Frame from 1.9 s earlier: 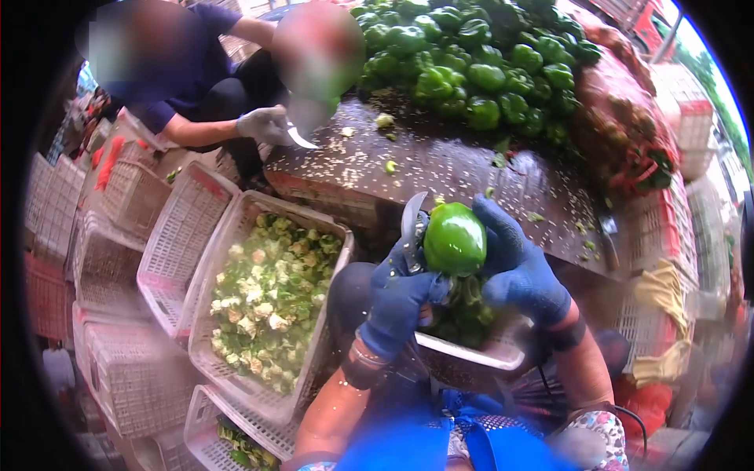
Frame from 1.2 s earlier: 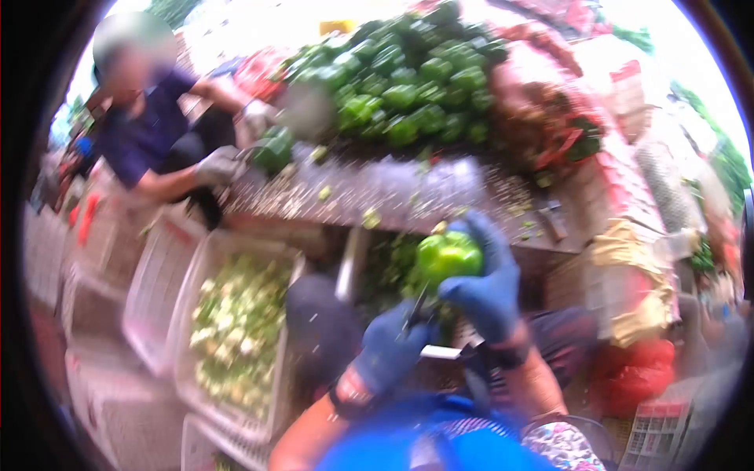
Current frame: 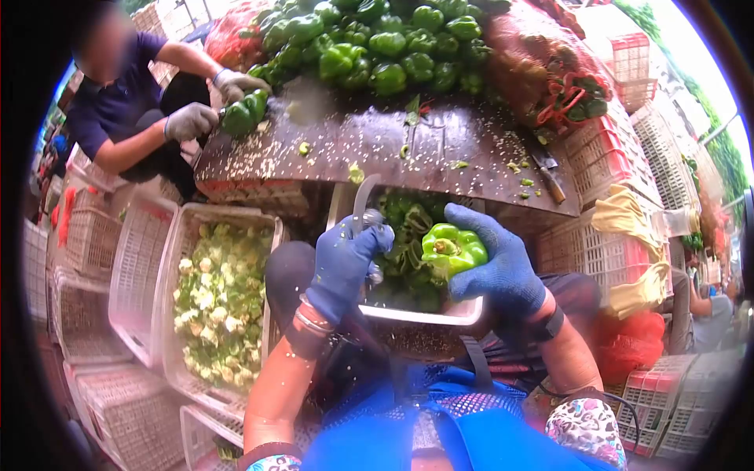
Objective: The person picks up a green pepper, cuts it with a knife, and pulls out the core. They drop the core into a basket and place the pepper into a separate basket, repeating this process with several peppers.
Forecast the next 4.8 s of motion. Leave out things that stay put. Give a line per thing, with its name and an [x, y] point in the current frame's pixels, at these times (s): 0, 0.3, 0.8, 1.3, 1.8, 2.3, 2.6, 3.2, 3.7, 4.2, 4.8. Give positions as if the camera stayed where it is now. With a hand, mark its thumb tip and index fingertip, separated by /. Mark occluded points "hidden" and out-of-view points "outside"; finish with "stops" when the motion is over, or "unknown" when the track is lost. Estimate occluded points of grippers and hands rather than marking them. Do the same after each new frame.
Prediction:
curved knife with wooden handle: [360, 212] [389, 245] [369, 308] [383, 240] [365, 229] [422, 238] [381, 229] [386, 224] [380, 221] [373, 191] [355, 187]
green bell pepper: [454, 250] [416, 281] [428, 327] [416, 267] [440, 267] [427, 253] [414, 256] [410, 240] [425, 166] hidden hidden
green bell pepper: hidden hidden hidden hidden hidden hidden hidden hidden hidden [315, 68] [386, 175]
left hand: [386, 226]/[387, 222] [414, 301]/[415, 286] [386, 324]/[402, 300] [402, 281]/[403, 260] [393, 255]/[395, 233] [440, 266]/[430, 242] [403, 241]/[409, 240] [412, 250]/[413, 242] [403, 225]/[402, 228] [383, 194]/[391, 195] [361, 186]/[372, 184]
right hand: [453, 285]/[449, 213] [411, 314]/[401, 240] [441, 353]/[411, 292] [399, 290]/[395, 243] [446, 275]/[421, 254] [435, 249]/[423, 232] [419, 261]/[419, 230] [405, 255]/[408, 232] [411, 199]/[413, 153] [332, 75]/[311, 53] [406, 165]/[396, 148]

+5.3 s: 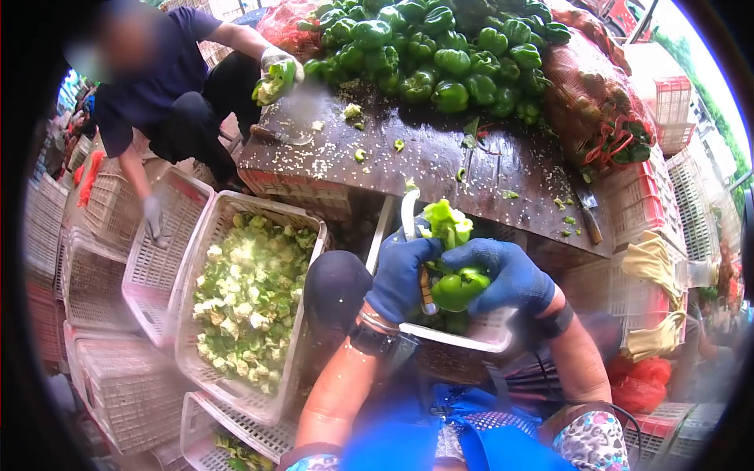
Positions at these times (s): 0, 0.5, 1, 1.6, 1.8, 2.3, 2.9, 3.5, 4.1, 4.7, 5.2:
curved knife with wooden handle: [410, 226] [419, 214] [373, 218] [315, 223] [288, 261] [254, 314] [318, 178] [407, 236] [415, 204] [410, 202] [389, 213]
cleaver with wooden handle: [584, 203] [584, 203] [584, 203] [584, 203] [584, 203] [584, 203] [584, 203] [584, 203] [584, 203] [577, 183] [461, 169]
green bell pepper: [454, 259] [454, 217] [466, 250] [364, 231] hidden hidden hidden hidden hidden hidden hidden
green bell pepper: [417, 86] [417, 86] [417, 86] [417, 86] [417, 86] [417, 86] [397, 152] [468, 259] [463, 206] [448, 166] [448, 166]
left hand: [432, 244]/[441, 227] [449, 240]/[449, 219] [477, 256]/[471, 242] [357, 248]/[364, 244] [254, 298]/[245, 290] [278, 310]/[281, 296] [348, 189]/[339, 172] [435, 268]/[430, 248] [447, 211]/[449, 207] [441, 206]/[436, 205] [421, 216]/[414, 212]
right hand: [473, 312]/[450, 265] [459, 247]/[469, 196] [471, 271]/[482, 231] [485, 263]/[490, 225] [489, 257]/[492, 229] [419, 98]/[403, 70] [399, 172]/[386, 105] [475, 315]/[493, 203] [551, 219]/[567, 187] [577, 213]/[575, 193] [472, 194]/[463, 186]

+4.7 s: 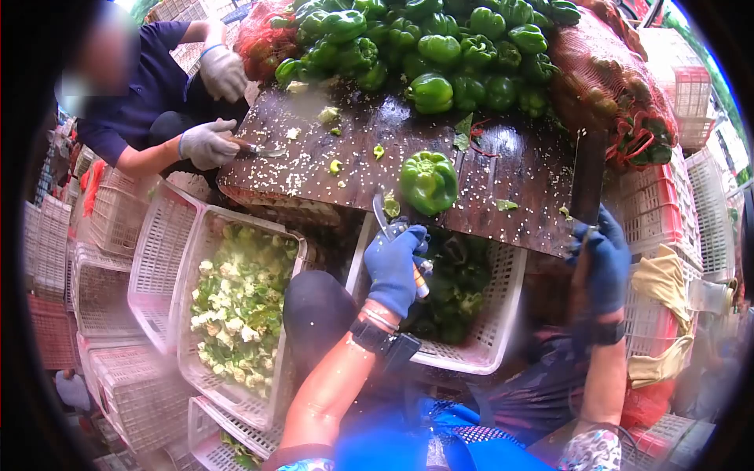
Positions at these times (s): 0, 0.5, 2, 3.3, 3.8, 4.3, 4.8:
curved knife with wooden handle: [384, 224] [361, 237] [388, 287] [367, 361] [353, 348] [383, 355] [255, 421]
cleaver with wooden handle: [587, 194] [436, 185] [539, 201] stops
green bell pepper: [429, 183] [429, 183] [416, 296] [395, 370] [416, 338] [414, 367] [263, 422]
left hand: [420, 228]/[414, 227] [395, 241]/[388, 235] [422, 324]/[408, 283] [402, 399]/[399, 362] [388, 370]/[382, 339] [421, 384]/[416, 362] [257, 434]/[261, 412]
right hand: [583, 237]/[583, 210] [449, 222]/[442, 208] [419, 320]/[424, 279] [385, 373]/[384, 360] [412, 332]/[409, 325] [404, 363]/[406, 353] [380, 324]/[372, 307]

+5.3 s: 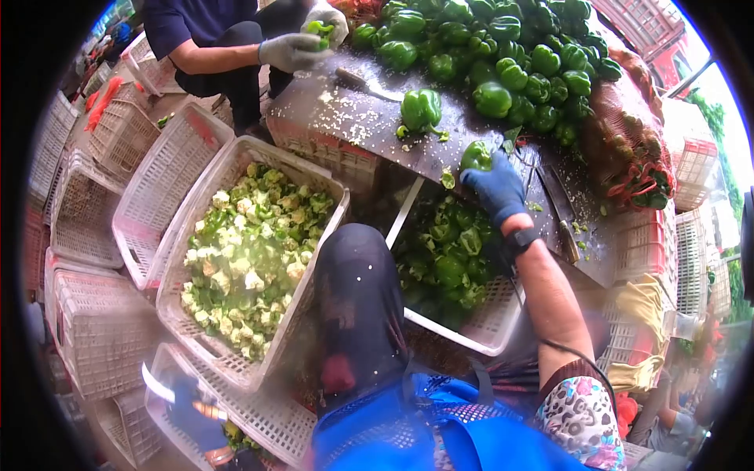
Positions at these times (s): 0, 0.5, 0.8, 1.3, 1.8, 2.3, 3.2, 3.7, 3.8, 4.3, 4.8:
curved knife with wooden handle: [167, 394] [387, 248] [401, 279] [405, 280] [434, 293] [410, 293] [432, 324] [180, 396] [158, 398] [307, 299] [262, 294]
green bell pepper half: [476, 158] [429, 263] [429, 321] [438, 303] [445, 297] [435, 302] [434, 333] [211, 347] [172, 377] hidden hidden
left hand: [182, 380]/[183, 376] [413, 260]/[433, 250] [416, 291]/[450, 292] [427, 312]/[431, 286] [457, 329]/[445, 264] [444, 342]/[442, 301] [439, 363]/[429, 307] [203, 372]/[205, 341] [172, 389]/[168, 374] [329, 321]/[325, 296] [284, 306]/[274, 287]
right hand: [468, 171]/[488, 144] [466, 280]/[467, 230] [462, 318]/[452, 276] [440, 318]/[439, 276] [438, 323]/[430, 281] [443, 329]/[431, 302] [427, 346]/[415, 335] [414, 312]/[399, 283] [407, 287]/[390, 261] [352, 319]/[348, 295] [330, 276]/[325, 273]

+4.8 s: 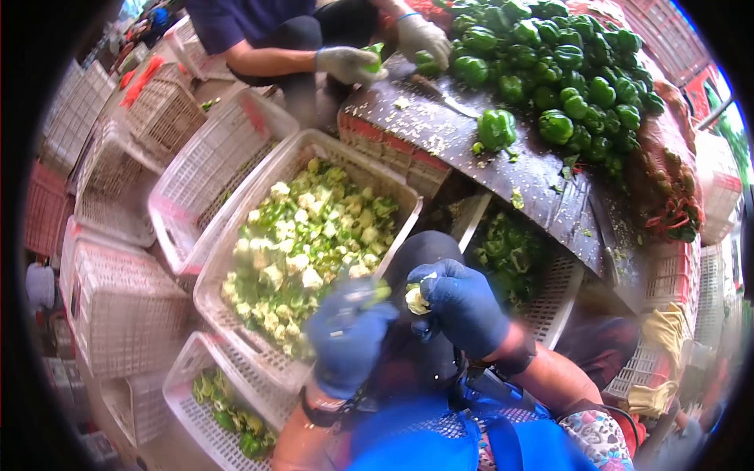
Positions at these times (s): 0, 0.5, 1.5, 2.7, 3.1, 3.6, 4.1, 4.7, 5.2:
curved knife with wooden handle: [353, 297] [234, 411] [552, 293] [564, 279] [563, 294] [561, 312] [504, 220] [508, 210] [352, 241]
green bell pepper: [496, 130] [491, 125] [561, 293] [571, 369] [567, 351] [542, 337] [512, 235] [489, 237] hidden
left hand: [376, 311]/[368, 291] [219, 388]/[215, 383] [558, 313]/[564, 308] [557, 303]/[558, 286] [576, 359]/[591, 329] [558, 328]/[560, 313] [531, 234]/[533, 225] [511, 241]/[503, 221] [378, 254]/[375, 240]
right hand: [429, 284]/[419, 280] [482, 140]/[495, 103] [588, 310]/[607, 255] [596, 373]/[579, 325] [602, 349]/[572, 331] [583, 328]/[556, 316] [564, 280]/[568, 244] [515, 265]/[504, 260] [565, 139]/[555, 107]

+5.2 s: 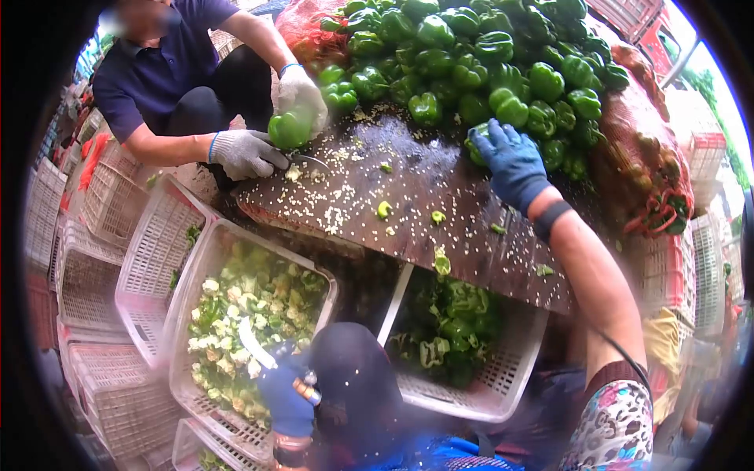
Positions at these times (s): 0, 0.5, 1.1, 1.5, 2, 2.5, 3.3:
curved knife with wooden handle: [262, 353] [367, 302] [482, 395] [497, 412] [505, 382] [472, 365] [527, 410]
green bell pepper: [484, 144] [489, 211] [526, 342] [522, 377] [523, 381] [494, 357] [450, 365]
left hand: [288, 363]/[286, 345] [401, 339]/[398, 309] [493, 416]/[487, 405] [520, 435]/[500, 377] [497, 393]/[498, 370] [480, 388]/[478, 370] [500, 431]/[502, 427]
right hand: [498, 166]/[477, 127] [487, 226]/[504, 167] [542, 396]/[577, 313] [541, 437]/[547, 363] [531, 428]/[534, 374] [493, 398]/[508, 344] [462, 387]/[451, 374]

